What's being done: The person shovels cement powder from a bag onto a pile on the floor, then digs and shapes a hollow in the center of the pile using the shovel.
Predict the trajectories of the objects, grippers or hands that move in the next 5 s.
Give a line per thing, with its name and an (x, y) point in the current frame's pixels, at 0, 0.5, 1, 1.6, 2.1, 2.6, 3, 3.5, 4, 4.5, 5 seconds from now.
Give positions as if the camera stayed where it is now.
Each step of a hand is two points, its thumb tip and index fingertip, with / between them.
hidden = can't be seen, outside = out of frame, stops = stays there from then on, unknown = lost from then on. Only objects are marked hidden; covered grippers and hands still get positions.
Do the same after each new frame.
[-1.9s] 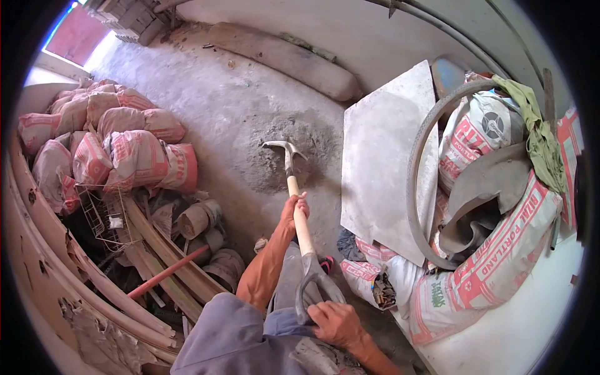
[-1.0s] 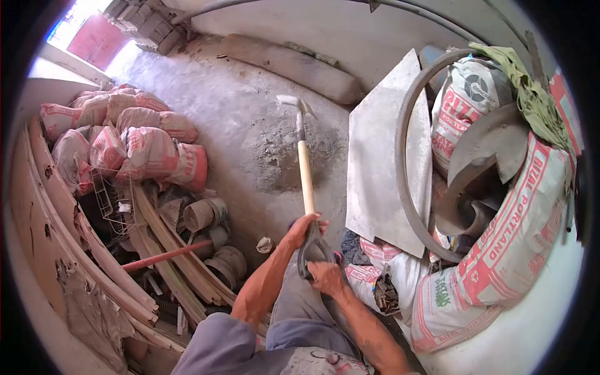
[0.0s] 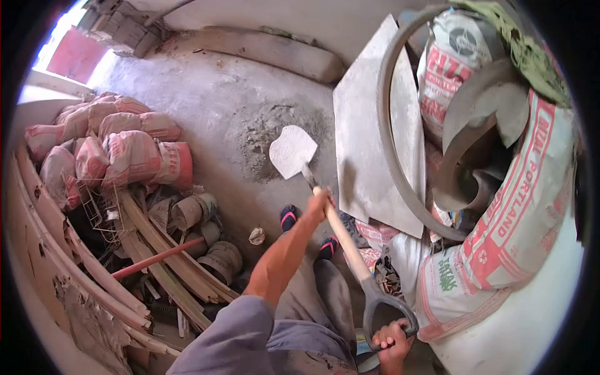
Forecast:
shovel with wooden shaft and black D-grip: (337, 228) (345, 265) (320, 199) (309, 213) (340, 264) (292, 210) (293, 208) (310, 226) (341, 253) (298, 173) (272, 189)
left hand: (327, 190)/(329, 196) (351, 259)/(349, 259) (315, 178)/(314, 180) (304, 186)/(305, 189) (346, 258)/(347, 261) (289, 194)/(288, 197) (293, 197)/(283, 198) (313, 221)/(314, 222) (348, 252)/(348, 254) (295, 159)/(295, 161) (274, 189)/(280, 190)
right hand: (395, 325)/(395, 324) (379, 336)/(378, 334) (360, 270)/(361, 272) (345, 313)/(353, 307) (373, 324)/(372, 325) (343, 260)/(341, 265) (347, 269)/(345, 273) (369, 297)/(369, 300) (382, 327)/(380, 329) (330, 242)/(340, 237) (278, 279)/(280, 277)

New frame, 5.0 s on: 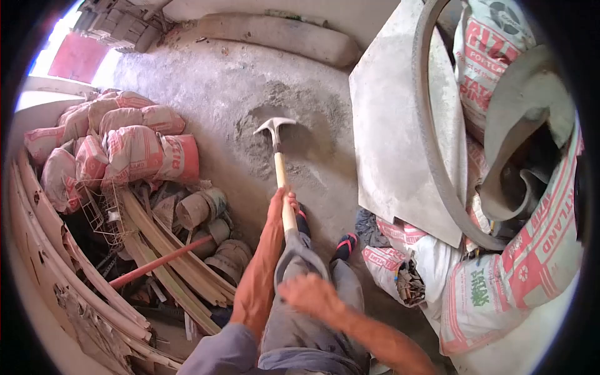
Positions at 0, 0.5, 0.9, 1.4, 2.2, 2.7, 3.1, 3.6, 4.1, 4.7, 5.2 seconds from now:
shovel with wooden shaft and black D-grip: (283, 187) (321, 203) (367, 257) (324, 213) (316, 214) (351, 259) (308, 209) (304, 203) (327, 224) (349, 200) (296, 156)
left hand: (286, 186)/(293, 188) (318, 189)/(322, 193) (366, 239)/(366, 243) (322, 197)/(323, 202) (312, 196)/(304, 198) (356, 247)/(355, 249) (302, 191)/(302, 193) (299, 184)/(291, 187) (326, 210)/(325, 212) (346, 190)/(347, 192) (299, 148)/(299, 151)
right hand: (291, 301)/(292, 298) (349, 314)/(352, 310) (407, 355)/(407, 353) (378, 295)/(378, 296) (379, 291)/(381, 294) (411, 342)/(409, 341) (367, 273)/(369, 274) (361, 275)/(360, 278) (393, 305)/(391, 309) (406, 272)/(403, 275) (319, 248)/(326, 241)

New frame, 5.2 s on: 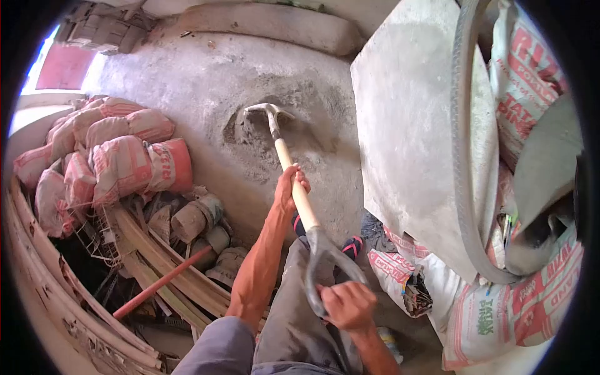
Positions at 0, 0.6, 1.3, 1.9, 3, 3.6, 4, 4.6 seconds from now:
shovel with wooden shaft and black D-grip: (294, 185) (260, 250) (60, 135) (74, 85) outside (133, 12) (134, 1) (123, 7)
left hand: (298, 166)/(298, 169) (277, 238)/(289, 243) (215, 319)/(218, 318) (175, 259)/(175, 265) (92, 107)/(93, 110) (98, 43)/(100, 44) (90, 76)/(93, 76) (102, 17)/(105, 18)
right hand: (323, 304)/(331, 299) outside (46, 101)/(78, 68) (65, 98)/(82, 72) outside (110, 16)/(118, 11) outside outside

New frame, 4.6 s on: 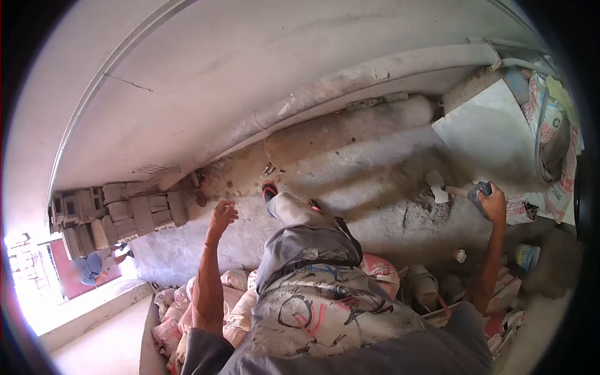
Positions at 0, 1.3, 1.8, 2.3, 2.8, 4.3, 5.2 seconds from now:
shovel with wooden shaft and black D-grip: (457, 191) (440, 193) (470, 173) (498, 186) (496, 205) (505, 161) (506, 159)
left hand: (231, 206)/(232, 205) (253, 268)/(253, 266) (273, 181)/(274, 182) (397, 111)/(393, 114) (446, 128)/(440, 129) (445, 125)/(442, 126) (447, 153)/(441, 155)
right hand: (481, 190)/(484, 184) (446, 213)/(452, 210) (473, 196)/(478, 194) (486, 204)/(490, 199) (472, 214)/(474, 213) (489, 148)/(490, 149) (494, 151)/(497, 153)

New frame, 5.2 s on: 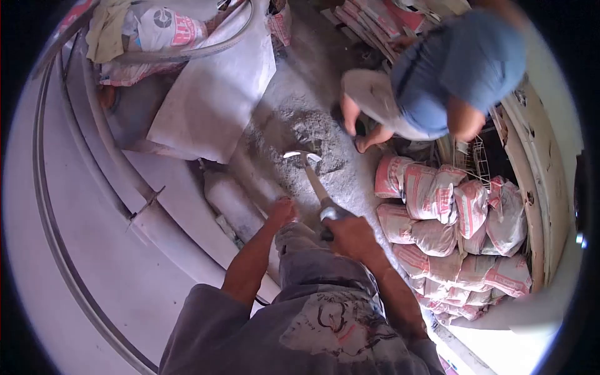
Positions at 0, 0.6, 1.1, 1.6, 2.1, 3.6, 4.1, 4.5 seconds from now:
shovel with wooden shaft and black D-grip: (317, 187) (406, 221) (387, 264) (371, 208) (378, 210) (361, 222) (374, 264) (348, 234)
left hand: (291, 200)/(295, 204) (360, 175)/(364, 180) (391, 252)/(389, 254) (366, 195)/(365, 196) (372, 191)/(372, 195) (349, 206)/(347, 209) (375, 250)/(374, 253) (340, 215)/(341, 219)
right hand: (334, 240)/(327, 223) (469, 278)/(469, 273) (424, 312)/(423, 314) (409, 258)/(407, 260) (408, 266)/(412, 264) (396, 271)/(396, 273) (415, 310)/(413, 311) (393, 284)/(392, 285)

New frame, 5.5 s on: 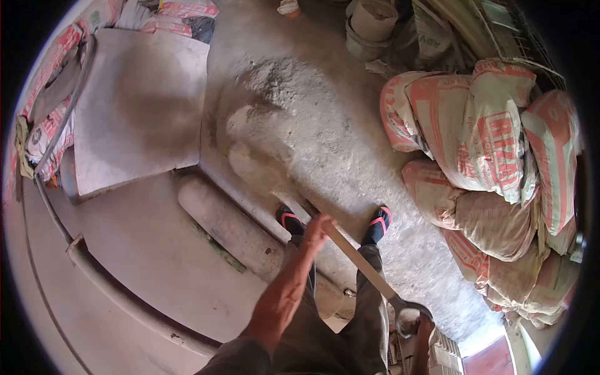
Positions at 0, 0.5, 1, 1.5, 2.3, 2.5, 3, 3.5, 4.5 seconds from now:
shovel with wooden shaft and black D-grip: (336, 236) (356, 257) (302, 203) (300, 212) (272, 192) (281, 191) (280, 208) (265, 217) (317, 199)
left hand: (331, 221)/(331, 217) (347, 236)/(349, 239) (295, 186)/(295, 187) (291, 199)/(291, 200) (262, 173)/(261, 176) (275, 169)/(274, 174) (282, 200)/(269, 198) (255, 202)/(247, 202) (312, 185)/(306, 186)
right hand: (423, 312)/(421, 316) (428, 339)/(424, 343) (385, 274)/(384, 279) (397, 281)/(398, 286) (343, 238)/(345, 240) (339, 251)/(342, 254) (329, 304)/(328, 309) (341, 285)/(342, 287) (397, 257)/(400, 259)

